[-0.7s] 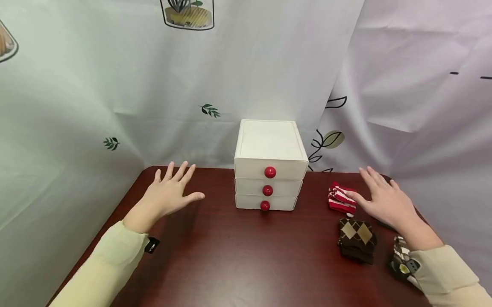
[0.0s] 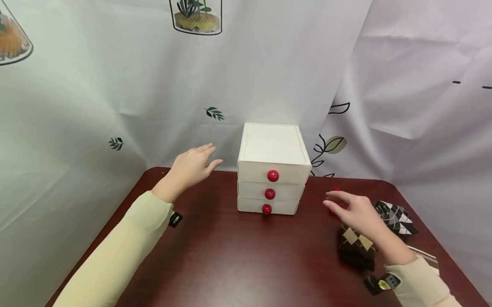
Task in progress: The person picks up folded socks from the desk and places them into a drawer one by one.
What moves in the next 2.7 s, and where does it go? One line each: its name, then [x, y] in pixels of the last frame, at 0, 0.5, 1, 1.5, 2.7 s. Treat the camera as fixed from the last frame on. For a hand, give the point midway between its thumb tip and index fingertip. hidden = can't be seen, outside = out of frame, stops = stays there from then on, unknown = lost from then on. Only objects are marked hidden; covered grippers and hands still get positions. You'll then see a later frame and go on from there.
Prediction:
top white drawer with red knob: [273, 173] [273, 173] [273, 173] [273, 174] [275, 200]
left hand: [214, 156] [240, 141] [244, 150] [243, 151] [246, 148]
right hand: [323, 201] [283, 211] [271, 188] [269, 176] [270, 206]

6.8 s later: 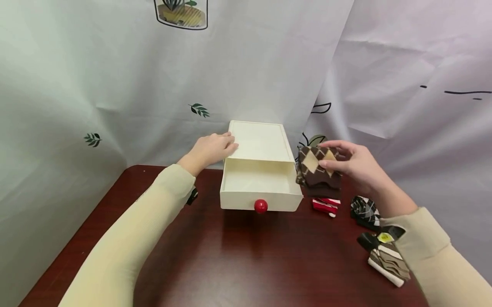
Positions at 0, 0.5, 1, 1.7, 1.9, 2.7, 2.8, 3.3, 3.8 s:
brown argyle folded socks: [319, 171] [269, 164] [249, 168] [243, 182] [243, 183] [242, 184] [241, 184] [244, 183] [247, 183]
right hand: [317, 156] [268, 149] [248, 155] [243, 176] [242, 181] [244, 181] [245, 181] [245, 184] [267, 173]

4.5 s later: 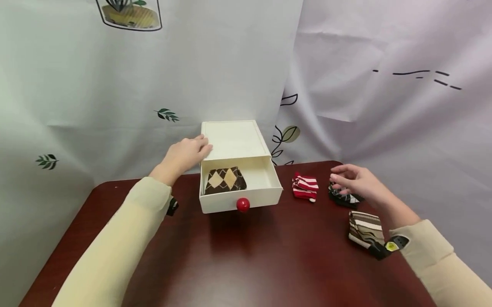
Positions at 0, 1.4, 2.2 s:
brown and white striped folded socks: [367, 230] [365, 232] [350, 216]
right hand: [331, 175] [367, 222] [351, 201]

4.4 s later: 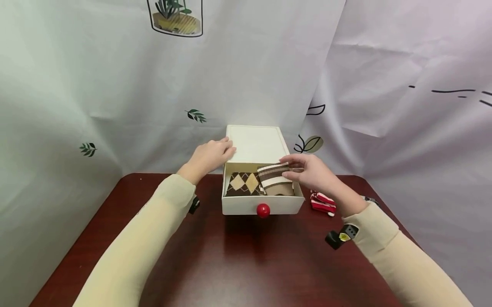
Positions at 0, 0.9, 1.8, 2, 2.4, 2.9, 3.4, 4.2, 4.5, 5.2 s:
top white drawer with red knob: [263, 205] [263, 205] [262, 205] [262, 204] [261, 196] [260, 184] [259, 176] stops
right hand: [279, 169] [263, 188] [254, 217] [255, 214] [254, 205] [252, 191] [251, 182] [246, 195] [246, 197] [249, 200]

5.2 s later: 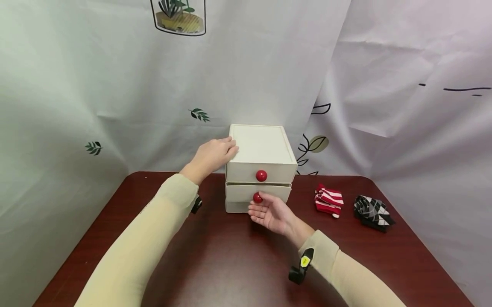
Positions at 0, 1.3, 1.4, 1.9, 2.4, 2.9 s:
middle white drawer with red knob: [258, 194] [262, 230] stops
right hand: [251, 200] [255, 238] [255, 238] [267, 241] [289, 244] [315, 231]

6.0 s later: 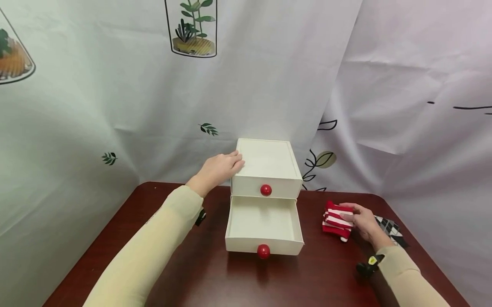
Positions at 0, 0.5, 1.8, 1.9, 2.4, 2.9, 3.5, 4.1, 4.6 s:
red and white striped folded socks: [338, 221] [336, 213] [288, 209] [281, 210] [257, 215] [251, 217] stops
right hand: [340, 210] [339, 201] [290, 192] [283, 194] [259, 200] [250, 209] [246, 213] [253, 212] [263, 204]

